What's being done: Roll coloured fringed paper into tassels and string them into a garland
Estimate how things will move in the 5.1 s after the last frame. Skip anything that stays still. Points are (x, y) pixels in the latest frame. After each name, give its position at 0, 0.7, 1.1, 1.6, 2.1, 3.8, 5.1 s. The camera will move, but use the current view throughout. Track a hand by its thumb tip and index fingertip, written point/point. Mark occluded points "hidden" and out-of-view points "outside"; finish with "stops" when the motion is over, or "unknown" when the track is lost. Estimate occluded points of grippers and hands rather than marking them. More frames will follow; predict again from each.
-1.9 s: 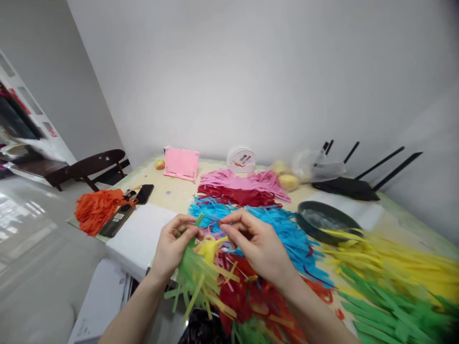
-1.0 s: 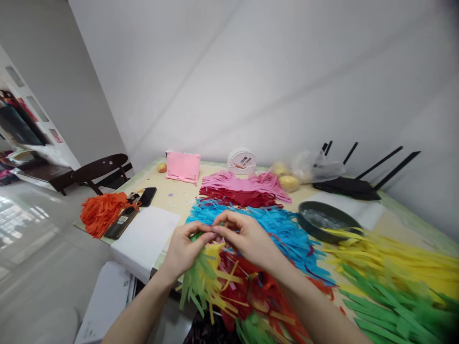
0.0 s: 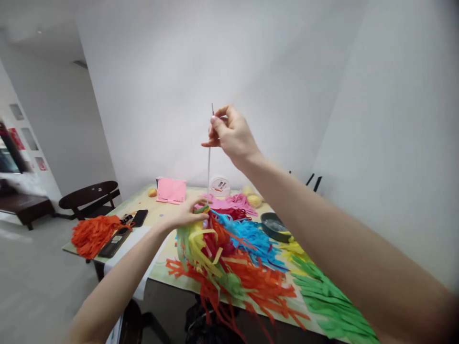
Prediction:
multicoloured paper tassel garland on white ribbon: (212, 248) (208, 245) (204, 247) (199, 249) (201, 245) (193, 258) (169, 257)
left hand: (206, 212)/(209, 206) (202, 207)/(200, 207) (199, 214)/(199, 209) (189, 214)/(196, 209) (194, 207)/(199, 210) (187, 224)/(180, 233) (144, 206)/(148, 218)
right hand: (212, 118)/(213, 116) (202, 213)/(209, 215) (200, 215)/(203, 219) (208, 212)/(208, 208) (206, 194)/(207, 196) (315, 184)/(306, 191) (213, 324)/outside

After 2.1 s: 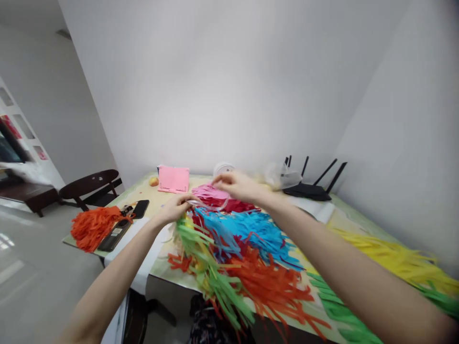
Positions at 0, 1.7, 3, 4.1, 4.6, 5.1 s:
multicoloured paper tassel garland on white ribbon: (204, 248) (195, 260) (168, 261) (207, 327) outside outside
left hand: (196, 203)/(203, 205) (189, 221)/(181, 230) (138, 203)/(144, 215) (49, 293)/(49, 329) (53, 318)/outside (80, 295)/(98, 323)
right hand: (211, 189)/(212, 191) (353, 174)/(336, 183) (220, 341)/outside unknown

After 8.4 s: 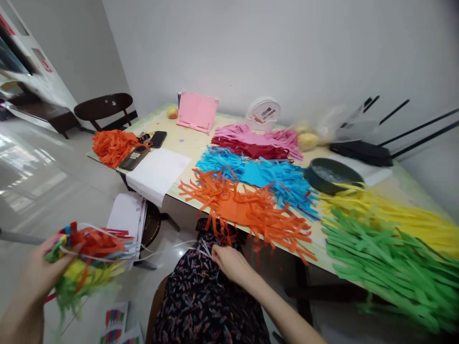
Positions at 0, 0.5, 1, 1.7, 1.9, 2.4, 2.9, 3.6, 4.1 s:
multicoloured paper tassel garland on white ribbon: (87, 263) (117, 220) (203, 188) (167, 150) (190, 212) (186, 206) (133, 209) (112, 230) (181, 214)
right hand: (216, 257)/(216, 261) (251, 145)/(264, 148) (340, 2)/(360, 10) (281, 26)/(270, 42) (249, 112)/(244, 118) (202, 130)/(202, 138) (172, 191)/(164, 213) (179, 212)/(182, 215) (166, 160)/(165, 168)

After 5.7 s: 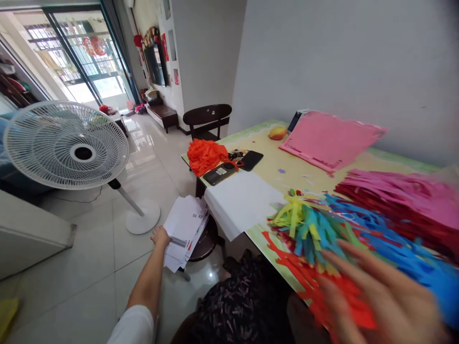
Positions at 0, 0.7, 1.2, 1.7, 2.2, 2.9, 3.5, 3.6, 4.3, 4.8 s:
white cardboard packaging box: (182, 229) (285, 268) (287, 292) (289, 320) (287, 315) (278, 316) (274, 317) (266, 314) (280, 317) (267, 291)
left hand: (171, 230)/(166, 227) (226, 302)/(222, 281) (263, 301)/(258, 261) (244, 260)/(241, 239) (252, 258)/(257, 243) (244, 250)/(252, 247) (264, 271)/(228, 258) (260, 269)/(225, 255) (254, 251)/(246, 270) (244, 248)/(242, 260)

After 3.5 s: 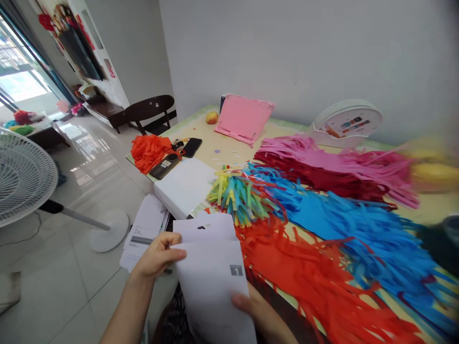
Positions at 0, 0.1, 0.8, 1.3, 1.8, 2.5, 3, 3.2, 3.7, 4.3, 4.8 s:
white cardboard packaging box: (214, 282) (208, 282) (217, 279) (209, 262) (217, 276) (218, 284) (219, 288) (220, 288) (222, 291) (223, 296) (225, 305)
left hand: (186, 251)/(163, 251) (181, 251)/(161, 249) (186, 235)/(185, 254) (180, 235)/(183, 246) (190, 257)/(194, 253) (184, 239)/(179, 239) (187, 242)/(182, 247) (189, 242)/(180, 247) (191, 243)/(185, 235) (193, 239)/(195, 234) (191, 244)/(207, 249)
right hand: (238, 295)/(214, 273) (229, 294)/(208, 266) (243, 245)/(246, 268) (231, 253)/(224, 254) (248, 248)/(260, 233) (247, 252)/(255, 255) (254, 252)/(257, 260) (255, 252)/(259, 244) (254, 253)/(255, 249) (253, 250)/(247, 244) (242, 255)/(233, 251)

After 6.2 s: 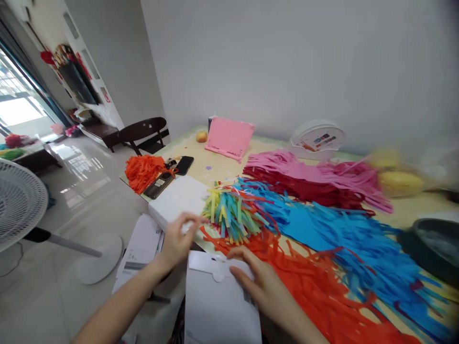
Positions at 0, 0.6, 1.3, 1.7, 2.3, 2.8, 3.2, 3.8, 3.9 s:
white cardboard packaging box: (221, 306) (212, 270) (177, 292) (171, 300) (173, 308) (173, 317) (158, 306) (152, 252) (152, 252)
left hand: (196, 218)/(201, 218) (200, 213)/(201, 220) (190, 248)/(186, 259) (190, 256)/(182, 267) (187, 259)/(182, 274) (184, 281)/(184, 281) (151, 262)/(146, 282) (172, 229)/(171, 238) (176, 228)/(176, 235)
right hand: (232, 264)/(226, 259) (240, 244)/(235, 235) (217, 277)/(213, 251) (215, 283)/(213, 250) (213, 292)/(208, 259) (191, 290)/(198, 306) (178, 280)/(185, 299) (188, 190)/(183, 188) (186, 192)/(181, 189)

